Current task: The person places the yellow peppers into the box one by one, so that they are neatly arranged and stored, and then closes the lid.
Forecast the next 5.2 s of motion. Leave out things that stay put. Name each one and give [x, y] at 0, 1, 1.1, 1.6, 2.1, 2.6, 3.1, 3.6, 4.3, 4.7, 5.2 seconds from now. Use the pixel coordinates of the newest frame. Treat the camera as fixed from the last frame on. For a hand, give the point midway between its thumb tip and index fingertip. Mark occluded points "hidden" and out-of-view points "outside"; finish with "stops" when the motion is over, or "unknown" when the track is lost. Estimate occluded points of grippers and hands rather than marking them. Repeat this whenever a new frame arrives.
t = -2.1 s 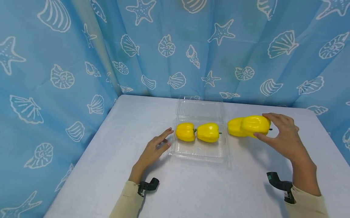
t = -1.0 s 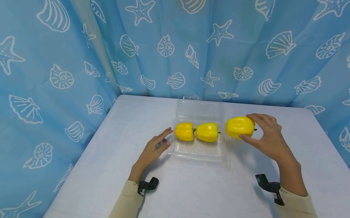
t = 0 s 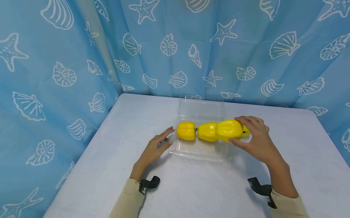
yellow bell pepper: [230, 130] [220, 132] [219, 132] [213, 133] [206, 135] [199, 138] [192, 139] [188, 140] [187, 141] stops
right hand: [232, 129] [223, 131] [222, 131] [217, 132] [210, 133] [202, 136] [196, 138] [192, 139] [192, 139] [193, 141] [192, 142]

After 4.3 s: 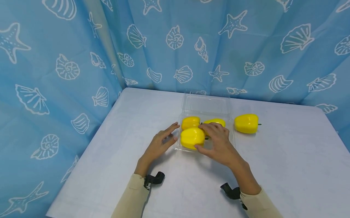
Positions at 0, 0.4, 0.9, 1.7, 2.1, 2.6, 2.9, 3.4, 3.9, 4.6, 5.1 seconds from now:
right hand: [198, 136] [198, 138] [198, 139] [204, 134] [219, 127] [235, 122] [243, 119] [249, 119] [251, 119] [251, 121] [254, 121]

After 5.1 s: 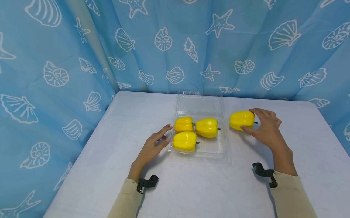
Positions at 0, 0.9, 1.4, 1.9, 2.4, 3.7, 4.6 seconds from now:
yellow bell pepper: [242, 121] [246, 118] [246, 118] [242, 121] [235, 123] [217, 133] [210, 140]
right hand: [246, 119] [251, 117] [250, 118] [246, 120] [239, 122] [222, 131] [216, 138]

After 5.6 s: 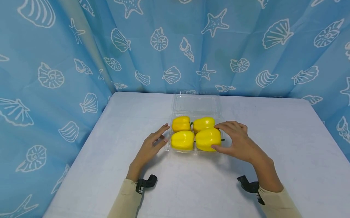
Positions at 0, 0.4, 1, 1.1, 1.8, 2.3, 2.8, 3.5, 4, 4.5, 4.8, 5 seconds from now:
right hand: [214, 137] [214, 137] [215, 138] [215, 138] [215, 140] [214, 139] [214, 140] [217, 136] [227, 122] [228, 119] [228, 116] [226, 114]

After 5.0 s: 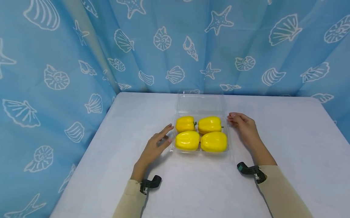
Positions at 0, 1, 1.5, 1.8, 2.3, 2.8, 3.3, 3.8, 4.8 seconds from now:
clear plastic box's hinged lid: [201, 104] [200, 103] [200, 103] [201, 99] [201, 96] [203, 93] [203, 92] [204, 93] [204, 101]
right hand: [231, 114] [226, 108] [226, 108] [226, 107] [227, 106] [228, 106] [228, 107] [229, 109] [230, 113]

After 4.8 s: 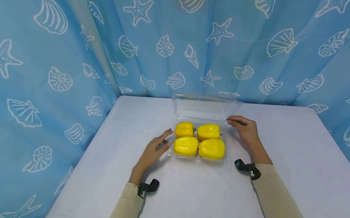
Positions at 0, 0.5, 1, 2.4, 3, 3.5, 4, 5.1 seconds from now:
clear plastic box's hinged lid: [204, 107] [202, 115] [204, 126] [202, 135] stops
right hand: [229, 119] [229, 120] [232, 124] [231, 125] [231, 125] [235, 127] [235, 146] [230, 161]

